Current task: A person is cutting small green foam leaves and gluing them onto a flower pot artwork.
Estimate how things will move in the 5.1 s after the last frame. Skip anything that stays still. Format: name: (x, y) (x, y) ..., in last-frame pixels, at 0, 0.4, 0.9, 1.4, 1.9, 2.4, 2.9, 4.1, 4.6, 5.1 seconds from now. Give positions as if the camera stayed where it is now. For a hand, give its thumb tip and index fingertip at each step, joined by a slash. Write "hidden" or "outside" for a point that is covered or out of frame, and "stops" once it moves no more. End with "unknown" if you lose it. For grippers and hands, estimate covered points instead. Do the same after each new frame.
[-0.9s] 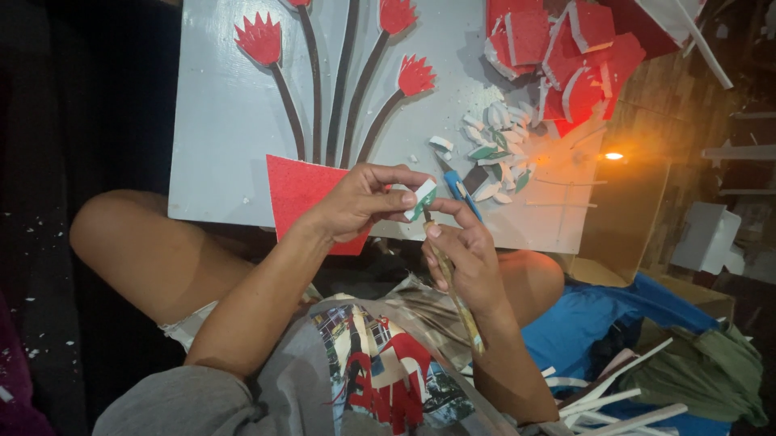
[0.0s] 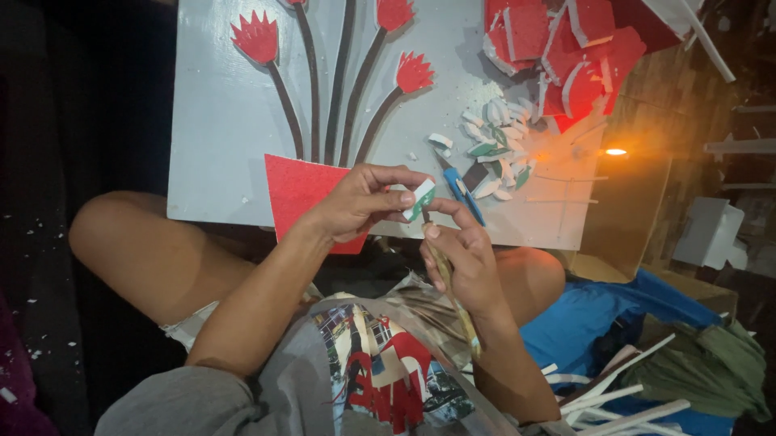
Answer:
small green and white foam leaf: (420, 200) (419, 200) (416, 188) (415, 184) (413, 184) (415, 185) (415, 188) (418, 192) (404, 168) (398, 157)
long yellowish glue stick with a dark tip: (452, 288) (447, 291) (457, 280) (455, 275) (466, 222) (484, 235) (485, 236) (506, 238) (493, 237) (464, 222)
left hand: (409, 199)/(424, 182) (411, 200)/(423, 179) (404, 187)/(421, 167) (403, 184)/(419, 157) (403, 186)/(412, 160) (405, 188)/(413, 165) (406, 191)/(413, 167) (411, 191)/(420, 169) (396, 170)/(403, 136) (390, 149)/(401, 128)
right hand: (434, 230)/(427, 204) (429, 229)/(427, 204) (446, 228)/(444, 190) (445, 217)/(445, 187) (446, 199)/(437, 199) (436, 191)/(430, 193) (431, 196)/(428, 198) (428, 204)/(431, 202) (445, 194)/(438, 193) (407, 181)/(411, 175)

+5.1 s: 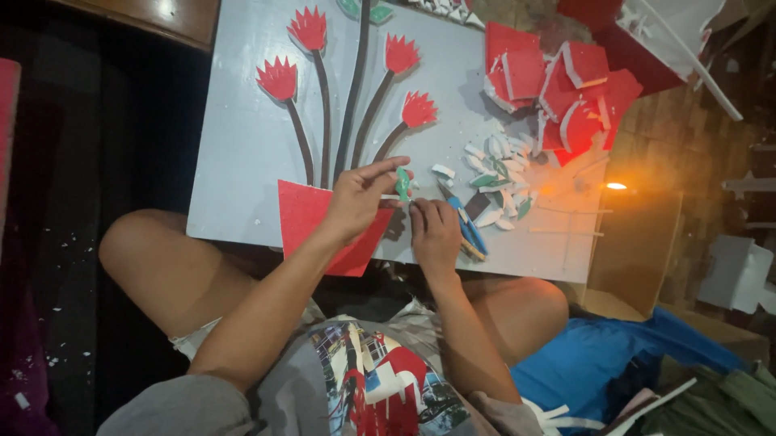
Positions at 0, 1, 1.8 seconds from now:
small green and white foam leaf: (403, 183) (372, 160) (410, 177)
long yellowish glue stick with a dark tip: (468, 246) (468, 246) (518, 238)
left hand: (395, 176)/(406, 157) (363, 155)/(365, 136) (405, 188)/(410, 169)
right hand: (412, 207)/(416, 201) (417, 214)/(414, 204) (490, 194)/(488, 181)

